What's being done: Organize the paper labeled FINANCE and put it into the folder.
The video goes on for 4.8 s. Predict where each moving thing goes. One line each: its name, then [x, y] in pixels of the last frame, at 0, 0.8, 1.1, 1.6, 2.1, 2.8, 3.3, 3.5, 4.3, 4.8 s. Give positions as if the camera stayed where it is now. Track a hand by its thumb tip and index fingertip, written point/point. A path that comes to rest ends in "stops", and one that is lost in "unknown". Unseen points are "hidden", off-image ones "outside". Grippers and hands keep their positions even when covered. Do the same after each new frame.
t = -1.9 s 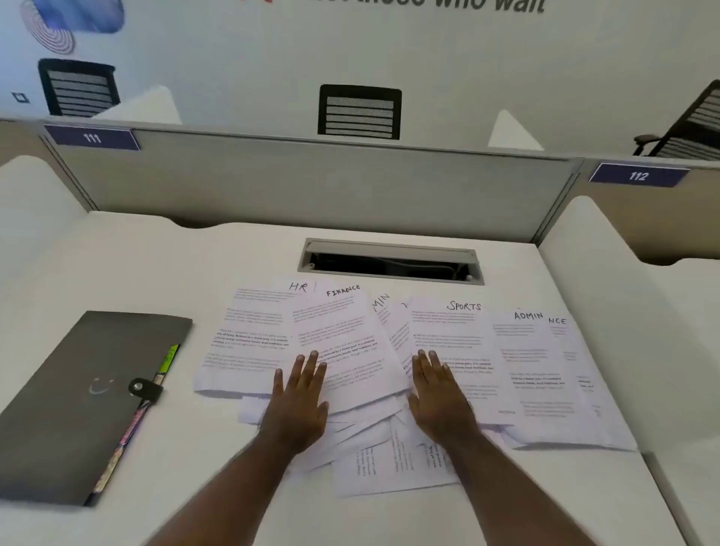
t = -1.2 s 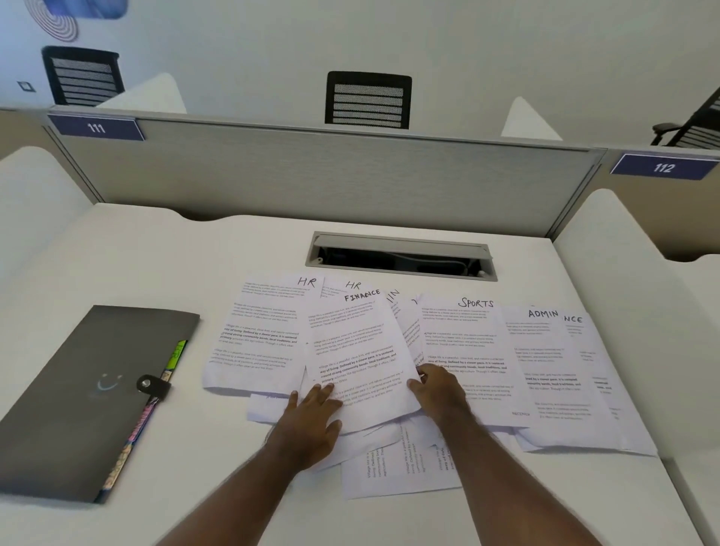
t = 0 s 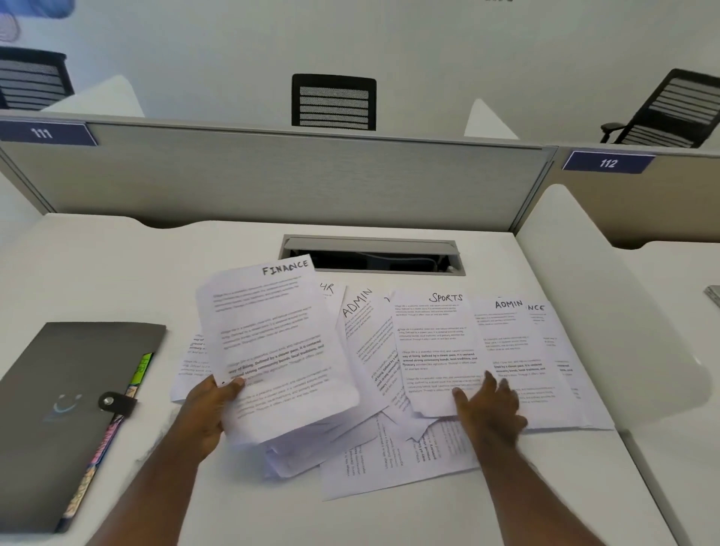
paper labeled FINANCE: [277, 349] [276, 347] [294, 328] [321, 343] [337, 354] [343, 349] [345, 354] stops
paper labeled SPORTS: [442, 351] [445, 342] [400, 378] [433, 448] stops
paper labeled ADMIN: [523, 362] [523, 362] [523, 362] [516, 364] [517, 370] [454, 367] [475, 372] stops
paper labeled HR: hidden hidden hidden hidden [582, 354] [582, 354] [523, 367] [523, 366] [468, 364] [468, 364]
paper labeled FINANCE: [566, 366] [566, 366] [566, 366] [566, 366] [566, 366] [566, 366] [566, 366] [566, 366] [539, 364] [533, 367]
left hand: [241, 385]/[241, 367] [244, 380]/[243, 361] [263, 364]/[261, 345] [289, 377]/[289, 359] [302, 381]/[302, 365] [306, 376]/[308, 361] stops
right hand: [458, 391]/[491, 379] [478, 390]/[477, 385] [430, 410]/[431, 402] [472, 411]/[491, 384] [505, 421]/[500, 420] [443, 394]/[439, 375] [534, 418]/[573, 401] [548, 408]/[562, 401] [547, 402]/[565, 400] [553, 422]/[601, 412]

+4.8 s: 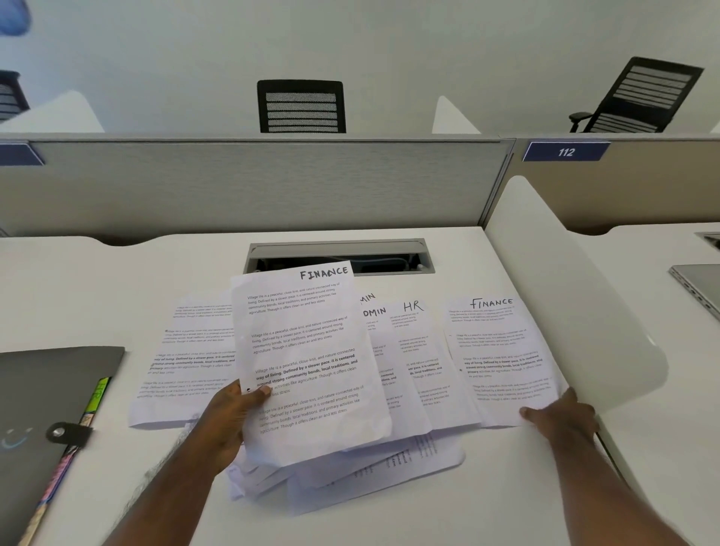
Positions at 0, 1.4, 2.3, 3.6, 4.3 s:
paper labeled FINANCE: [311, 362] [276, 380] [266, 368] [317, 343] [323, 345]
paper labeled ADMIN: [396, 377] hidden hidden [387, 357] [405, 393]
paper labeled HR: [434, 367] [434, 367] [434, 367] [434, 367] [380, 366]
paper labeled FINANCE: [503, 360] [341, 355] [331, 356] [244, 353] [253, 354]
left hand: [270, 392]/[273, 375] [292, 389]/[293, 370] [298, 391]/[294, 366] [219, 397]/[223, 366] [224, 398]/[228, 369]
right hand: [524, 414]/[570, 400] [380, 403]/[418, 372] [369, 408]/[412, 381] [483, 396]/[487, 395] [409, 435]/[404, 387]

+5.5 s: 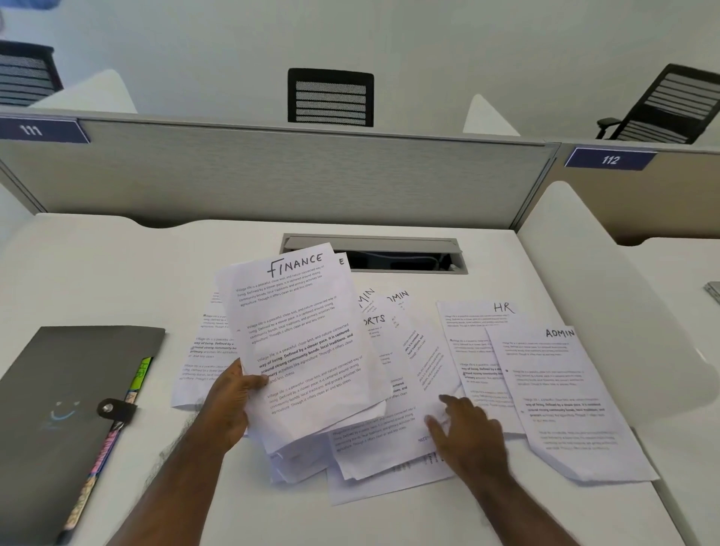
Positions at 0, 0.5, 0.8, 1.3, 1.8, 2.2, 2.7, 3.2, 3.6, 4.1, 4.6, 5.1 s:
paper labeled FINANCE: [364, 338] [362, 338] [362, 339] [364, 339] [369, 342] [408, 365] [460, 370] [540, 353] [526, 346] [527, 347] [524, 345] [521, 345]
paper labeled SPORTS: [396, 417] [395, 411] [398, 406] [420, 358] [501, 378] stops
paper labeled FINANCE: [299, 344] [296, 346] [297, 349] [299, 349] [305, 351] [344, 365] [397, 369] [473, 354] [457, 359] [456, 362] stops
paper labeled HR: [205, 355] [205, 355] [205, 355] [205, 355] [205, 355] [205, 355] [205, 355] [205, 355] [241, 368] [233, 363] [240, 363] [280, 332]
paper labeled HR: [302, 340] [302, 340] [302, 340] [302, 340] [302, 340] [302, 340] [302, 340] [316, 351] [324, 355] [315, 352] [321, 333] [293, 333]
left hand: [266, 385]/[268, 355] [262, 387]/[266, 356] [262, 389]/[266, 359] [264, 389]/[268, 359] [268, 390]/[271, 360] [303, 396]/[309, 367] [328, 393]/[333, 377] [319, 427]/[306, 384] [307, 420]/[312, 390] [273, 409]/[279, 381] [282, 400]/[269, 408] [233, 369]/[232, 369]
right hand: [431, 420]/[443, 397] [410, 430]/[432, 404] [416, 438]/[432, 402] [484, 399]/[481, 391] [564, 426]/[578, 415] [442, 384]/[447, 366] [449, 408]/[448, 389] [501, 406]/[505, 387] [486, 409]/[490, 390] [487, 411]/[492, 396] [484, 410]/[489, 397] [482, 407]/[487, 394]

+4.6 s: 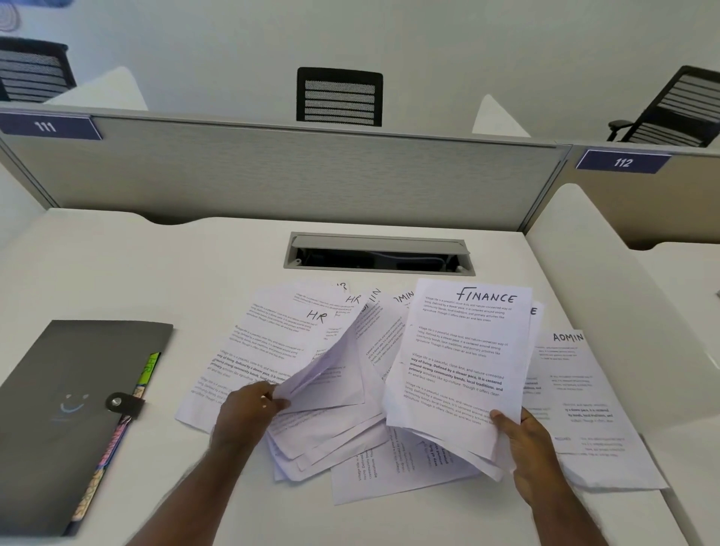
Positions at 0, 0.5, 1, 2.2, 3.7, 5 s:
paper labeled FINANCE: [532, 349] [529, 349] [535, 349] [491, 347] [320, 360] [350, 353]
paper labeled FINANCE: [459, 365] [458, 362] [463, 360] [426, 360] [255, 364] [284, 362]
paper labeled HR: [250, 360] [289, 331] [263, 297] [253, 423] [246, 491] [246, 491]
paper labeled HR: [328, 332] [300, 331] [273, 300] [334, 396] [339, 461] [339, 461]
paper labeled ADMIN: [399, 315] [399, 315] [399, 315] hidden [420, 370] [434, 313]
left hand: [287, 398]/[275, 406] [240, 367]/[238, 366] [222, 344]/[220, 345] [322, 471]/[324, 440] [218, 386]/[226, 363] [251, 386]/[253, 363]
right hand: [490, 413]/[495, 400] [489, 410]/[493, 397] [493, 410]/[499, 394] [457, 408]/[459, 392] [395, 420]/[457, 397] [472, 373]/[472, 360]

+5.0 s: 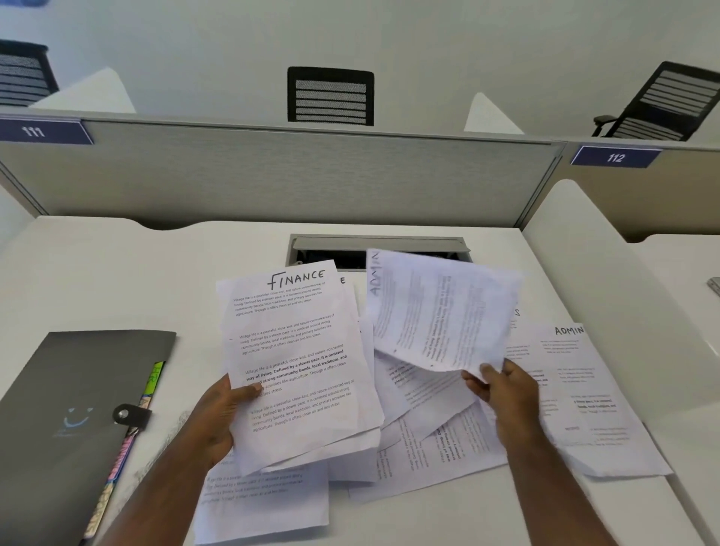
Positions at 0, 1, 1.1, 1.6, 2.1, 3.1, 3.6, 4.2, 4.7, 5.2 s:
paper labeled ADMIN: [441, 312] [518, 353] stops
paper labeled FINANCE: [433, 453] [433, 453] [417, 458] [417, 458] [418, 458] [481, 449] [578, 369] [533, 279] [478, 347] [441, 392]
right hand: [482, 369]/[480, 357] [444, 454]/[468, 439] [442, 455]/[468, 441] [439, 449]/[474, 424] [454, 457]/[487, 418] [555, 401]/[597, 364] [637, 339]/[679, 321] [572, 253]/[593, 254] unknown

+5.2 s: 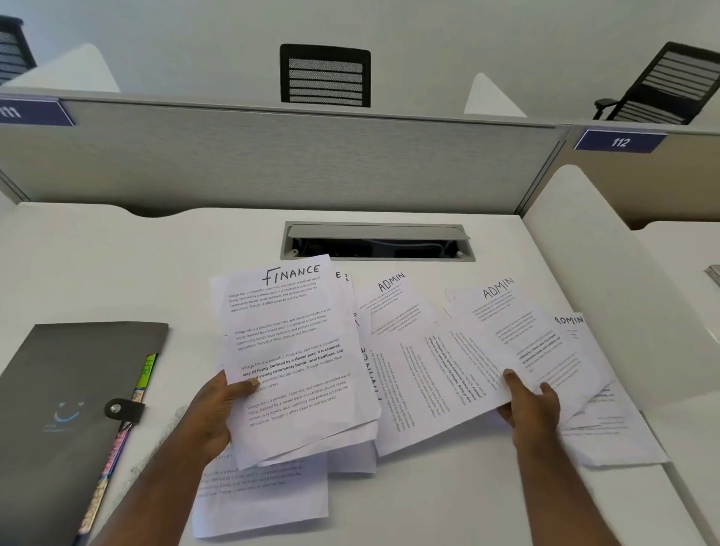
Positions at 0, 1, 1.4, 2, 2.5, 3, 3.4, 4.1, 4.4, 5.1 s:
paper labeled FINANCE: [291, 360] [303, 372] [324, 378] [294, 375] [352, 286] [390, 289] [390, 292] [346, 367] [371, 383] [369, 379]
paper labeled HR: [261, 495] [261, 495] [261, 495] [261, 495] [261, 495] [261, 495] [261, 495] [261, 495] [267, 433] [258, 433]
paper labeled FINANCE: [441, 383] [512, 302] [408, 325] [359, 384] [365, 393] [392, 397] [392, 400] [414, 419] [431, 425] [435, 417]
left hand: [260, 388]/[261, 363] [269, 395]/[267, 368] [310, 406]/[303, 377] [316, 412]/[313, 385] [308, 408]/[308, 382] [298, 378]/[299, 353] [311, 370]/[322, 373] [305, 378]/[296, 361] [261, 425]/[198, 411] [201, 408]/[203, 400]
right hand: [506, 374]/[528, 376] [569, 343]/[569, 331] [425, 391]/[426, 371] [356, 448]/[361, 426] [439, 386]/[439, 377] [426, 398]/[425, 381] [425, 401]/[425, 382] [446, 415]/[447, 392] [468, 424]/[467, 408] [469, 429]/[469, 410]

